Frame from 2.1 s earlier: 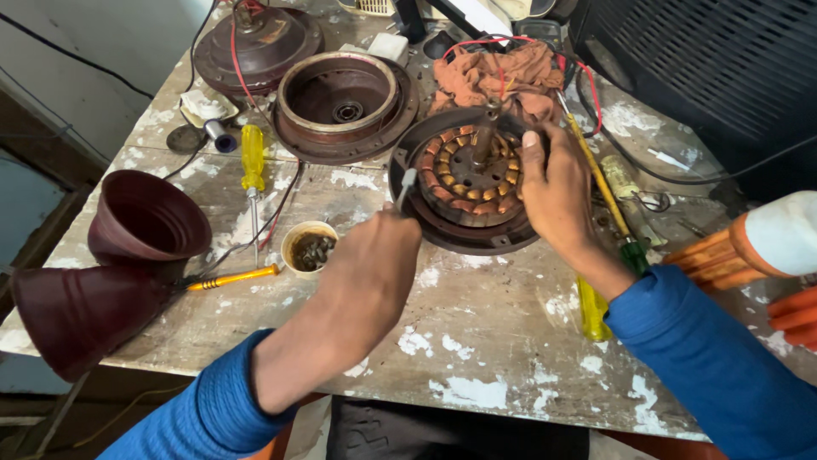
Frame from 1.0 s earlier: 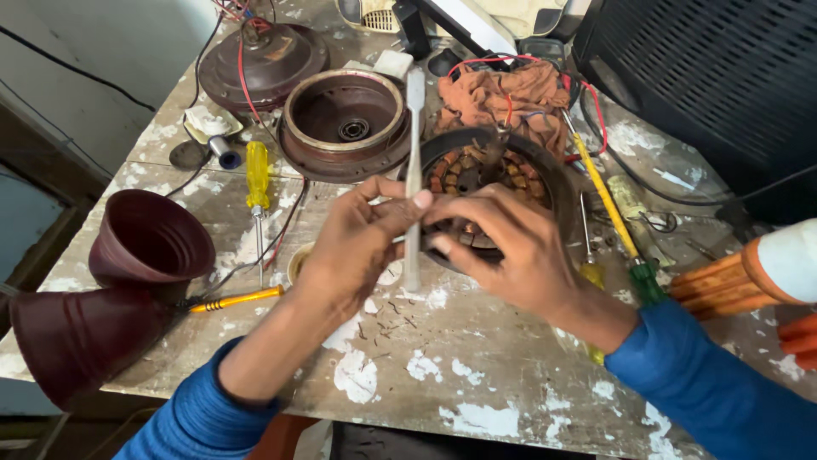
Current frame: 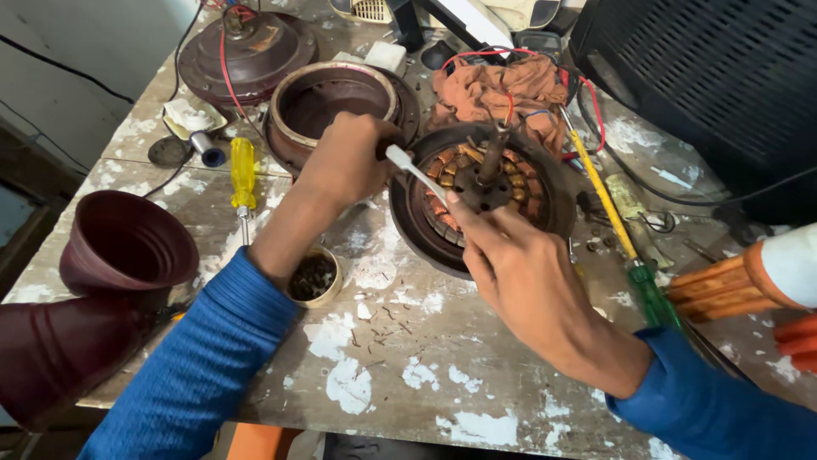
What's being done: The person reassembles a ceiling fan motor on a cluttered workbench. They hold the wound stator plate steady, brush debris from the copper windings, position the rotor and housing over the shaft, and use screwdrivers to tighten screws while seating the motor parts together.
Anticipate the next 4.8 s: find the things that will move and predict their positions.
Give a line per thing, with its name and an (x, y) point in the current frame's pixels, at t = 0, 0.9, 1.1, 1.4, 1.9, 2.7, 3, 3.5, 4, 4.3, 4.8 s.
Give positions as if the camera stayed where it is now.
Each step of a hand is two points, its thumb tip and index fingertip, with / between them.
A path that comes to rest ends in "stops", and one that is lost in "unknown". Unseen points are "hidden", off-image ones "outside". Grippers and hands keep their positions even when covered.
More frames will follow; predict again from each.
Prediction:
flat steel chisel: (440, 194) (441, 234) (443, 255) (445, 249) (677, 72) hidden hidden (575, 121) stops
copper-wound stator with shaft: (484, 187) (484, 187) (484, 187) (484, 187) (481, 192) (483, 194) (483, 193) (481, 185) (487, 173) (495, 158) (501, 155)
dark brown motor cover plate: (481, 201) (482, 202) (479, 203) (476, 202) (480, 206) (478, 209) (478, 209) (478, 209) (480, 193) (487, 178) (498, 175)
left hand: (402, 160)/(406, 138) (401, 165)/(418, 139) (394, 173)/(408, 145) (400, 167)/(407, 130) (442, 253)/(452, 123) (455, 254)/(476, 99) (454, 253)/(467, 100) (456, 245)/(451, 100) (469, 227)/(454, 90) (479, 210)/(458, 71) (488, 204)/(462, 73)
right hand: (470, 246)/(452, 197) (487, 307)/(456, 238) (490, 327)/(458, 256) (491, 309)/(481, 260) (659, 98)/(686, 43) (507, 257)/(522, 146) (499, 260)/(505, 145) (504, 250)/(513, 124) (515, 226)/(513, 157) (514, 190)/(524, 163) (516, 241)/(508, 214)

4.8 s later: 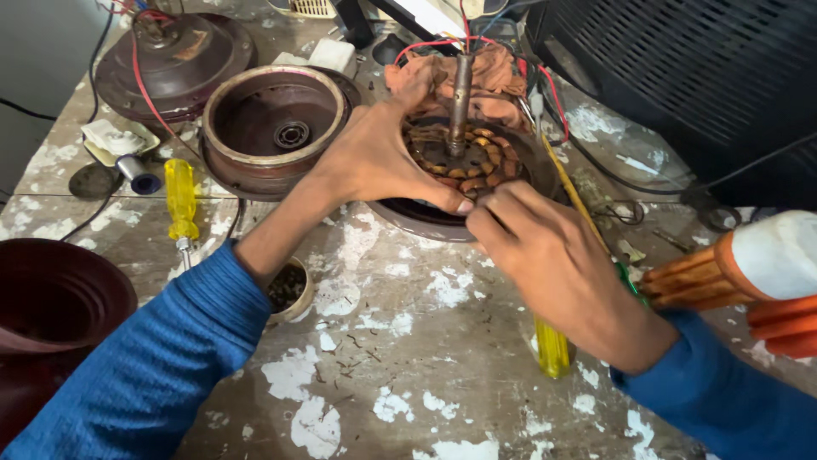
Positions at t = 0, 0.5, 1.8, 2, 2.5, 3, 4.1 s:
copper-wound stator with shaft: (460, 158) (459, 162) (472, 155) (473, 145) (470, 144) (482, 151) (467, 163)
dark brown motor cover plate: (462, 176) (461, 180) (471, 172) (478, 163) (476, 162) (484, 163) (470, 159)
left hand: (455, 206)/(417, 68) (454, 214)/(423, 67) (441, 208)/(426, 168) (448, 201)/(433, 158) (441, 194)/(415, 155) (464, 212)/(450, 175) (443, 241)/(518, 89)
right hand: (486, 244)/(475, 217) (493, 250)/(472, 227) (524, 227)/(522, 190) (527, 214)/(525, 177) (545, 213)/(531, 176) (557, 210)/(546, 197) (521, 213)/(513, 206)

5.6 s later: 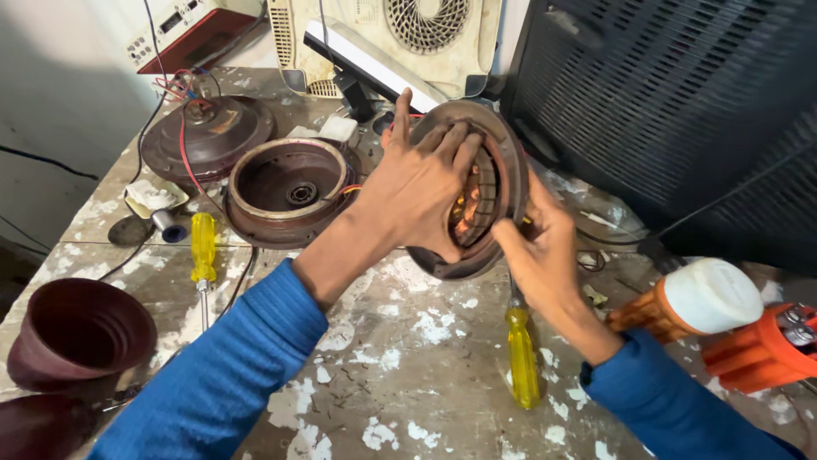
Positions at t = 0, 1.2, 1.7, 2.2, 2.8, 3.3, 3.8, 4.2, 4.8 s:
copper-wound stator with shaft: (462, 194) (442, 202) (444, 210) (435, 199) (431, 202) (442, 189) (483, 191) (475, 205) (452, 227)
dark brown motor cover plate: (472, 189) (449, 190) (444, 194) (450, 193) (449, 195) (454, 187) (486, 183) (478, 202) (450, 231)
left hand: (452, 260)/(467, 128) (461, 250)/(420, 139) (451, 265)/(442, 166) (464, 215)/(428, 173) (452, 190)/(436, 182) (457, 256)/(419, 149) (450, 245)/(497, 131) (434, 248)/(517, 170) (433, 253)/(509, 195)
right hand: (495, 220)/(509, 155) (488, 232)/(495, 157) (481, 252)/(493, 165) (487, 245)/(492, 168) (464, 259)/(487, 167) (468, 268)/(473, 162) (519, 203)/(510, 155) (527, 207)/(509, 206) (509, 215)/(493, 221)

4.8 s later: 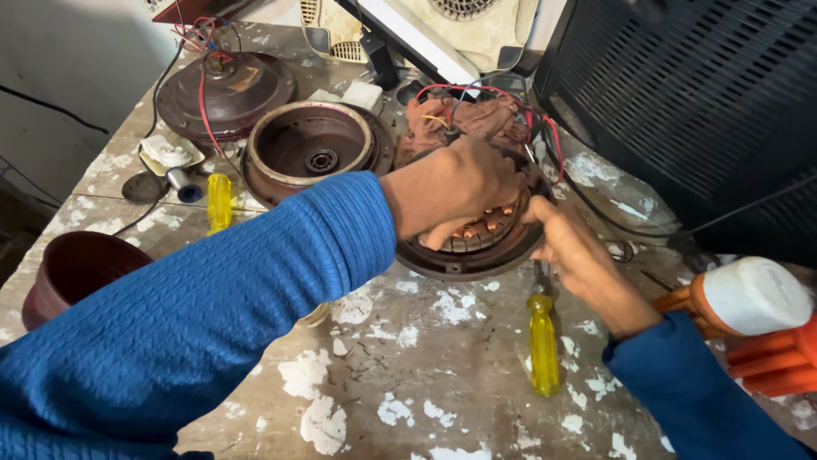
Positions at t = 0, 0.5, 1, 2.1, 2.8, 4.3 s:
dark brown motor cover plate: (468, 211) (469, 219) (470, 219) (469, 221) (474, 222) (478, 225)
large yellow-handled screwdriver: (543, 330) (543, 330) (543, 330) (543, 330) (543, 330) (618, 267)
left hand: (449, 232)/(532, 178) (494, 245)/(508, 230) (427, 232)/(455, 211) (450, 269)/(424, 188) (449, 269)/(414, 187) (422, 257)/(399, 179)
right hand: (532, 198)/(514, 203) (536, 212)/(540, 187) (535, 216)/(545, 176) (482, 268)/(521, 144) (525, 263)/(559, 206) (572, 177)/(566, 180)

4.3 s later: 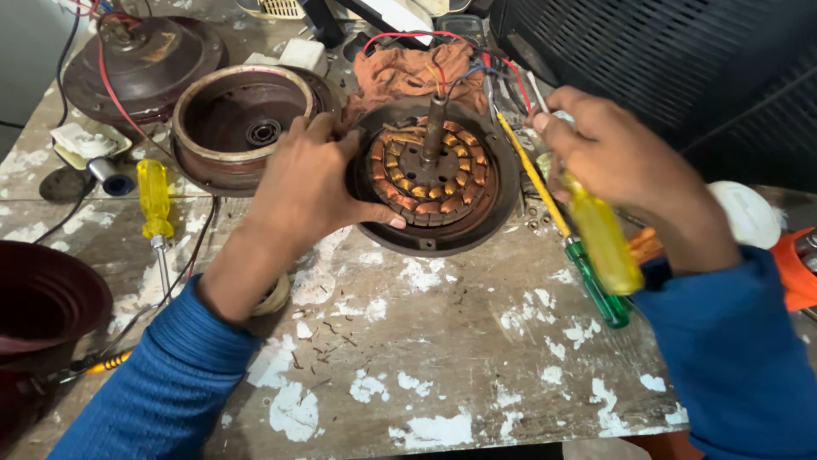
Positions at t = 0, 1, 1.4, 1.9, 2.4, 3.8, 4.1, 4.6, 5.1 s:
large yellow-handled screwdriver: (587, 211) (572, 127) (595, 85) (606, 110) (605, 169) (580, 198) (584, 193) (579, 180) (577, 170)
left hand: (392, 225)/(357, 145) (537, 183)/(516, 116) (416, 234)/(383, 192) (416, 236)/(375, 187) (415, 235)/(368, 192) (407, 224)/(366, 188) (408, 224)/(364, 185) (408, 221)/(376, 177) (408, 215)/(363, 182)
right hand: (537, 121)/(533, 126) (517, 190)/(528, 144) (523, 119)/(545, 127) (542, 109)/(533, 131) (552, 146)/(537, 163) (602, 160)/(583, 174) (590, 150)/(589, 147) (597, 133)/(606, 132) (595, 110)/(606, 114)

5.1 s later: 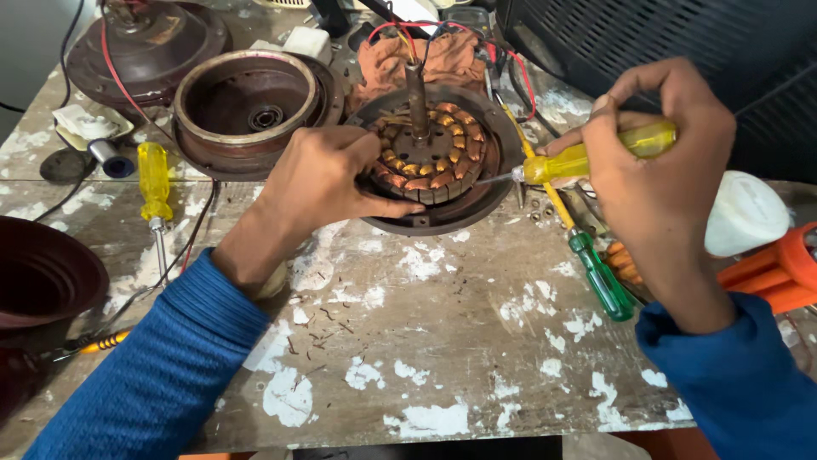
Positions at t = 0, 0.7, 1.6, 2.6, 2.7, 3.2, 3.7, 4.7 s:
large yellow-handled screwdriver: (582, 158) (576, 204) (550, 226) (556, 227) (555, 227) (551, 220) (551, 216) (511, 223)
left hand: (409, 207)/(364, 172) (409, 220)/(364, 175) (413, 220)/(377, 111) stops
right hand: (601, 100)/(612, 103) (566, 220)/(567, 195) (534, 239)/(519, 204) (543, 232)/(540, 212) (543, 232)/(539, 210) (540, 231)/(537, 206) (533, 227)/(532, 206) (525, 253)/(511, 228)

